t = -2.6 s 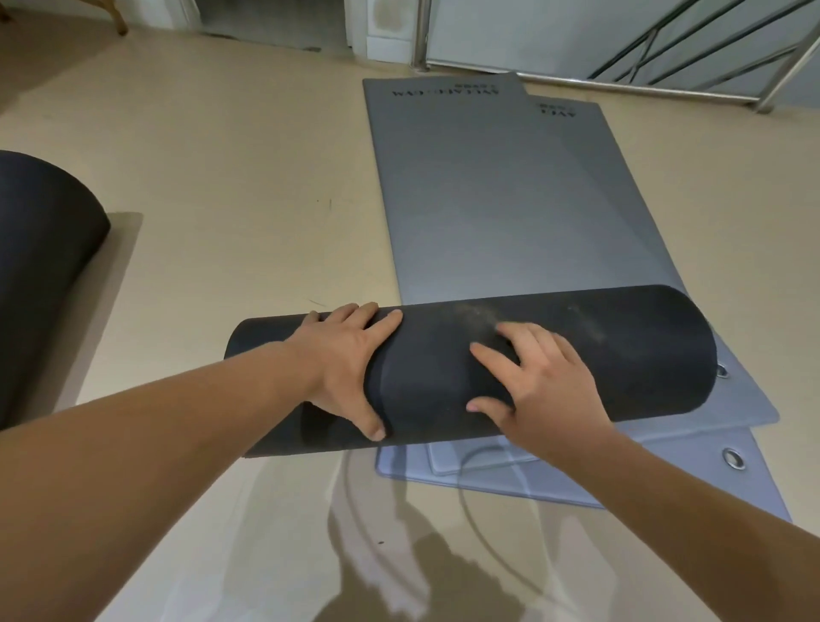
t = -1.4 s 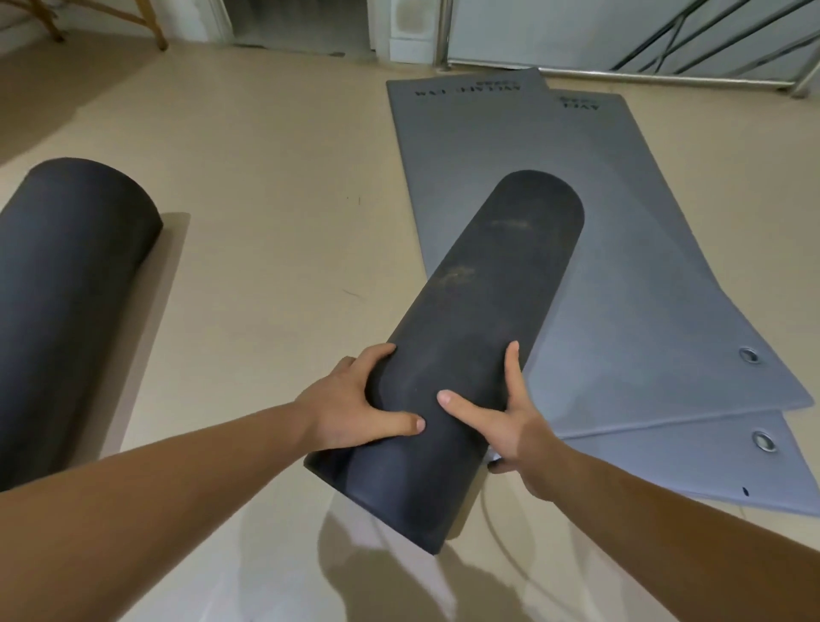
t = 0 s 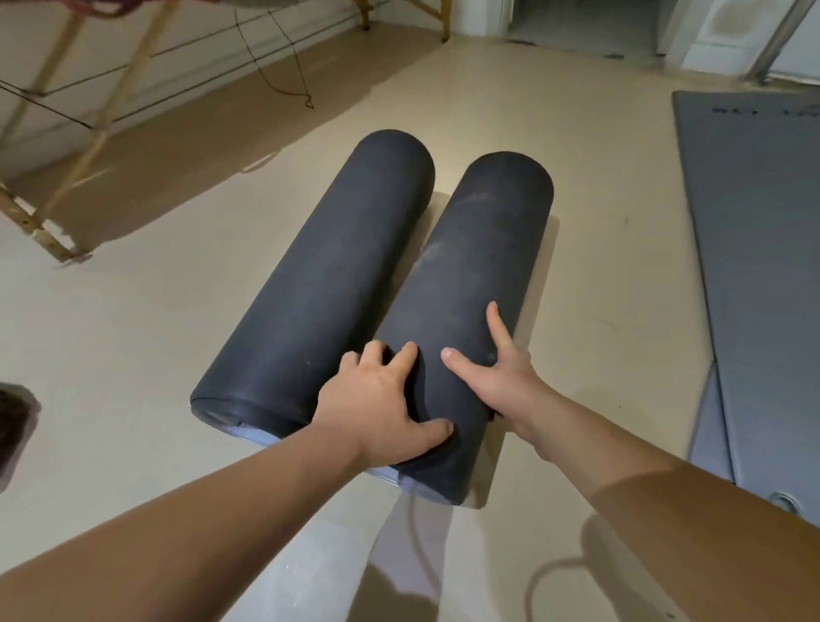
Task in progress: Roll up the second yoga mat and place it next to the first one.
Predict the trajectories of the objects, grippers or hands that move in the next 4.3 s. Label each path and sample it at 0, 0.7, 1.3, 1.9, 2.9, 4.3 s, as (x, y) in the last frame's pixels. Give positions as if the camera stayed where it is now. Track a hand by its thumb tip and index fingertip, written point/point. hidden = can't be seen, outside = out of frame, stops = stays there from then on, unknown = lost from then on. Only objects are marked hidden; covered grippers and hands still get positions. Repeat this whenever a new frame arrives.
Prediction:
gray and black yoga mat: (464, 301) (432, 284) (437, 283) (454, 291) (433, 282) (472, 298)
left hand: (456, 417)/(417, 337) (442, 438)/(391, 344) (427, 429)/(413, 359) (485, 420)/(447, 351) (433, 419)/(386, 359) (458, 374)/(433, 342)

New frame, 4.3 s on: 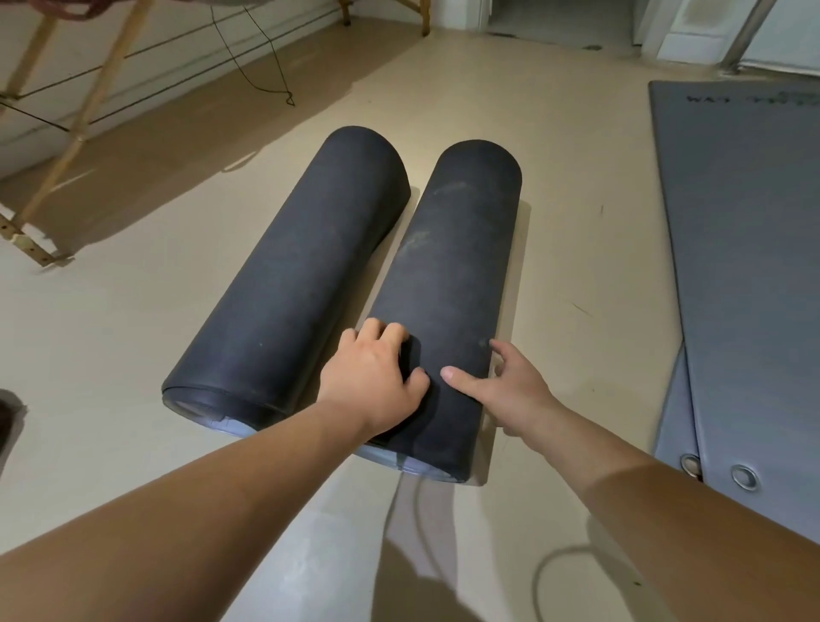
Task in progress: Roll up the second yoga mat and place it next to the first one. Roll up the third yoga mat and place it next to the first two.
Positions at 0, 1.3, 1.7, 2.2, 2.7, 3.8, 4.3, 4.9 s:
gray and black yoga mat: (442, 289) (380, 286) (395, 281) (399, 275) (393, 265) (729, 343) stops
gray and black yoga mat: (750, 257) (750, 257) (750, 257) (750, 257) (750, 257) (750, 257) outside outside
left hand: (431, 362)/(408, 332) (417, 398)/(358, 319) (422, 412)/(364, 330) (412, 396)/(357, 315) (405, 382)/(350, 309) (764, 550)/(752, 510) outside/(804, 508) (708, 471)/(719, 498)
right hand: (446, 365)/(482, 342) (414, 356)/(448, 329) (406, 366)/(464, 311) (409, 353)/(462, 305) (404, 341)/(454, 295) outside outside outside

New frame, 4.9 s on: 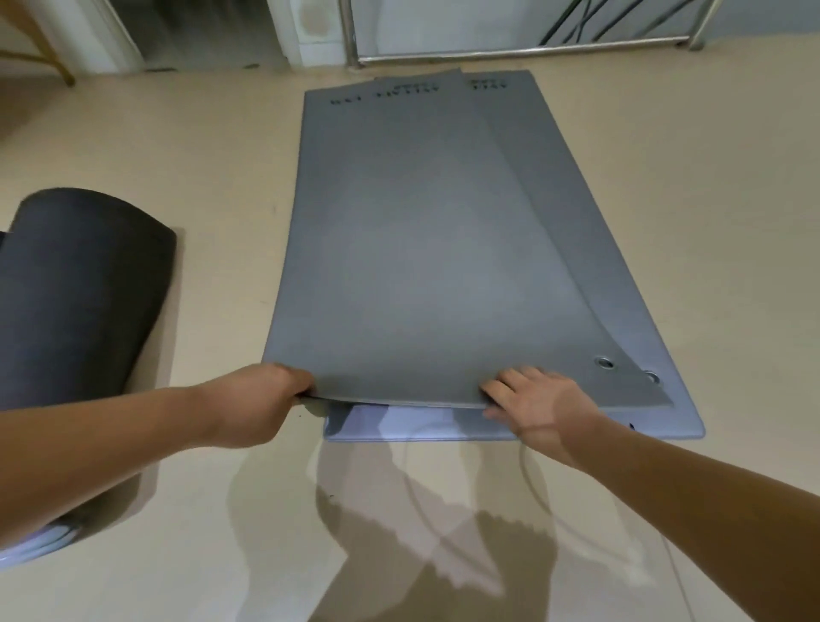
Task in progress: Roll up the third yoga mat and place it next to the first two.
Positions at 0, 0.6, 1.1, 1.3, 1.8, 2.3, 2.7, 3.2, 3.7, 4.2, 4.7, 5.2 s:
gray and black yoga mat: (429, 237) (424, 256) (403, 287) (400, 290) (404, 298) (397, 312) (394, 325) (385, 318) (388, 339) (385, 340) (389, 333) (390, 354)
left hand: (283, 395)/(304, 408) (362, 414)/(361, 415) (348, 391)/(348, 378) (372, 401)/(389, 362) (402, 475)/(411, 357) (382, 476)/(408, 400) (382, 514)/(415, 392) (365, 482)/(392, 410) (341, 466)/(371, 409) (358, 433)/(358, 330) (357, 408)/(367, 312) (342, 426)/(365, 349)
right hand: (492, 411)/(508, 414) (478, 351)/(496, 366) (480, 365)/(496, 367) (481, 362)/(490, 360) (462, 458)/(458, 343) (482, 476)/(457, 398) (487, 482)/(456, 417) (452, 493)/(429, 381) (459, 472)/(429, 400) (424, 361)/(433, 314) (432, 407)/(422, 316) (444, 411)/(427, 344)

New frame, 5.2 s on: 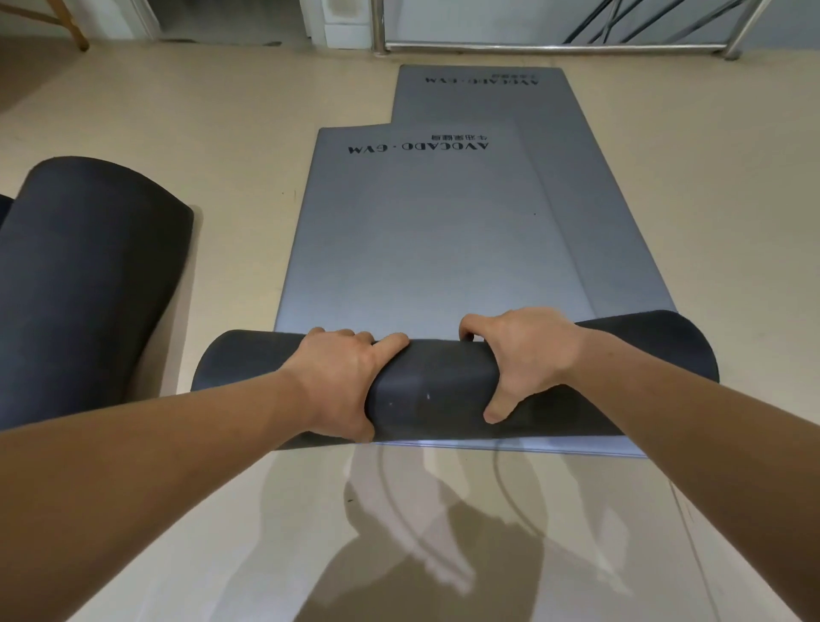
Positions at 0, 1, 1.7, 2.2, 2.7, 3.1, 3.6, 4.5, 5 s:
gray and black yoga mat: (442, 359) (435, 373) (437, 338) (432, 331) (436, 410) (431, 381) (428, 363) (432, 403) (429, 360)
left hand: (376, 430)/(402, 349) (383, 464)/(403, 343) (389, 417)/(393, 310) (381, 394)/(394, 305) (350, 450)/(396, 380) (356, 406)/(384, 326) (374, 437)/(389, 316) (399, 462)/(401, 373) (386, 404)/(387, 303)
right hand: (489, 422)/(469, 348) (456, 427)/(433, 330) (457, 396)/(445, 299) (459, 394)/(447, 297) (487, 460)/(442, 363) (459, 458)/(445, 324) (448, 437)/(428, 321) (455, 418)/(430, 339) (437, 419)/(418, 302)

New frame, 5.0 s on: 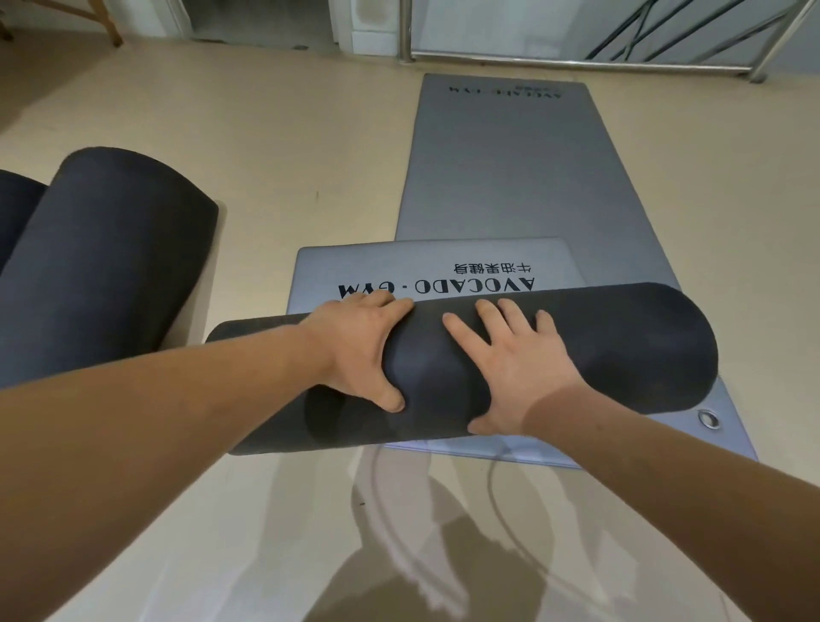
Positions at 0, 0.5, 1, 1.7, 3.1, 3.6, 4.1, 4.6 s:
gray and black yoga mat: (455, 365) (440, 330) (448, 382) (447, 403) (382, 333) (247, 315) (199, 313) (160, 315)
left hand: (411, 408)/(413, 306) (395, 396)/(407, 279) (384, 444)/(413, 342) (388, 433)/(402, 345) (379, 371)/(347, 316) (258, 326)/(225, 327) (216, 328)/(185, 297) (183, 380)/(134, 321)
right hand: (460, 426)/(445, 306) (452, 395)/(435, 284) (475, 439)/(446, 338) (454, 435)/(419, 324) (383, 351)/(442, 329) (255, 310)/(317, 284) (213, 386)/(285, 324) (169, 402)/(252, 324)

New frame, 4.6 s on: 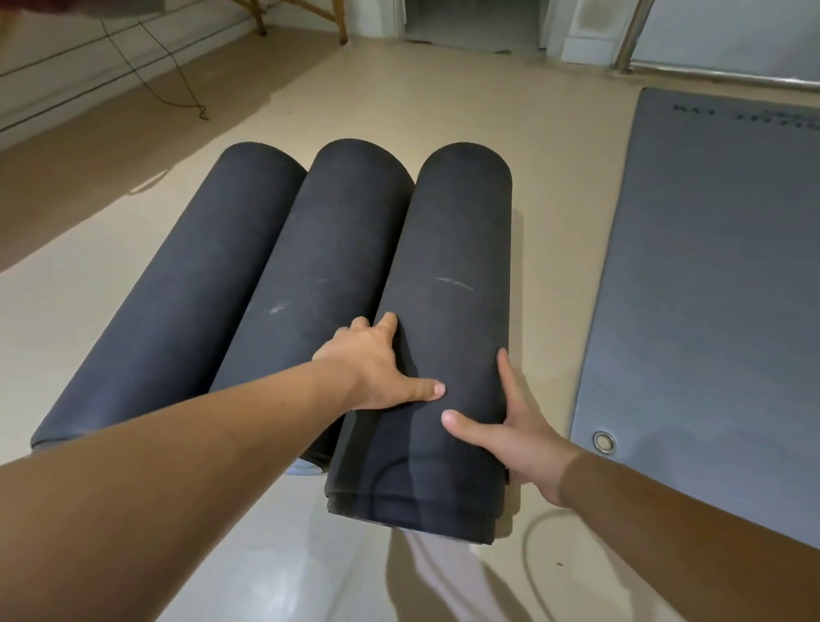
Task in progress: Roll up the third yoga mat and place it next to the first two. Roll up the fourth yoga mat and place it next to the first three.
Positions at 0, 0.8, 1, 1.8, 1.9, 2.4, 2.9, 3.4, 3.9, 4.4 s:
gray and black yoga mat: (438, 321) (441, 328) (439, 325) (507, 318) stops
gray and black yoga mat: (724, 282) (724, 282) (724, 282) (724, 282) outside outside outside outside outside outside
left hand: (444, 389)/(391, 314) (442, 392)/(392, 318) (459, 358)/(424, 296) (731, 597)/(733, 530) (711, 583)/(734, 524) (753, 547)/(754, 527) (780, 554)/(792, 572) (771, 505)/(812, 522) (772, 610)/outside (759, 604)/outside
right hand: (441, 412)/(500, 345) (443, 416)/(502, 346) (466, 411)/(506, 347) outside outside outside outside outside outside outside

